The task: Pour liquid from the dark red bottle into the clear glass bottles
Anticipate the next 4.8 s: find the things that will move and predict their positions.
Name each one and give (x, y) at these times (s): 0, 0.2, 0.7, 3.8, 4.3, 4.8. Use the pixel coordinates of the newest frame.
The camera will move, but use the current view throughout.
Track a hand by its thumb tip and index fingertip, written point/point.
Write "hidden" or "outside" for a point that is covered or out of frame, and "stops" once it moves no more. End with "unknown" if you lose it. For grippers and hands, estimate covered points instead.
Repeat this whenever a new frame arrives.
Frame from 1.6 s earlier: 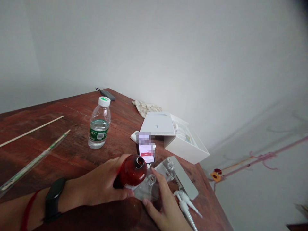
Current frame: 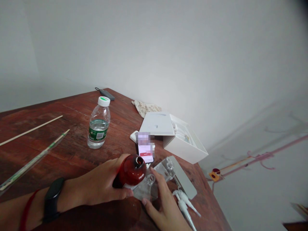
dark red bottle: (131, 171) (131, 171) (132, 171) hidden hidden (136, 222)
left hand: (132, 194)/(136, 171) (132, 193)/(137, 171) (132, 194)/(136, 172) (118, 226)/(130, 205) outside/(138, 204) outside/(138, 202)

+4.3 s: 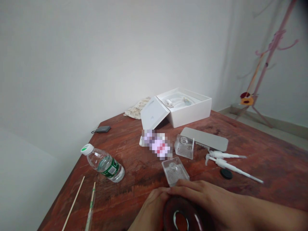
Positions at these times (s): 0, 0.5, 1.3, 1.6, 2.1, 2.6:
left hand: outside/(181, 197) outside/(179, 196) outside/(170, 193) outside/(174, 194) stops

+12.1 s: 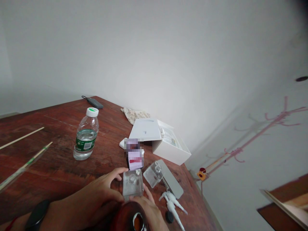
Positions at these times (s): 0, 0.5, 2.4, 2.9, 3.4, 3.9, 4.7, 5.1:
dark red bottle: (130, 218) (130, 219) (129, 220) (129, 224) stops
square clear glass bottle: hidden (130, 185) hidden (124, 189) stops
right hand: (127, 227)/(126, 202) outside/(125, 203) outside/(122, 206) outside/(124, 204) outside/(122, 205) outside/(120, 204) outside/(121, 206) outside/(120, 206)

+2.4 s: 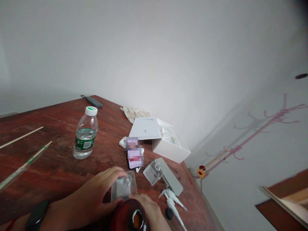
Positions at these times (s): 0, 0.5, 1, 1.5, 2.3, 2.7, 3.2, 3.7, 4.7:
dark red bottle: (129, 217) (130, 220) (129, 220) (129, 220) (130, 222) (129, 222) (129, 222) (127, 227) (124, 228)

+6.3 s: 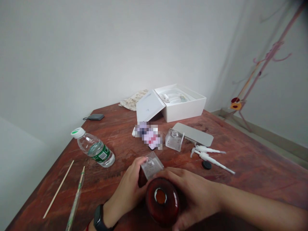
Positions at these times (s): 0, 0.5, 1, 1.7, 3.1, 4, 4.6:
dark red bottle: (162, 201) (162, 200) (163, 201) (174, 159) (172, 159) (173, 158) (173, 156)
square clear glass bottle: (152, 167) (151, 167) (152, 167) (150, 168) (140, 174) (143, 174) (143, 174)
left hand: (152, 179)/(149, 160) (152, 179)/(149, 160) (153, 180)/(149, 160) (150, 180)/(146, 159) (144, 180)/(141, 156) (147, 182)/(145, 157) (147, 183)/(145, 157)
right hand: outside/(151, 184) outside/(151, 184) outside/(153, 186) (171, 178)/(171, 144) (177, 165)/(163, 148) (180, 163)/(165, 149) (183, 160)/(165, 148)

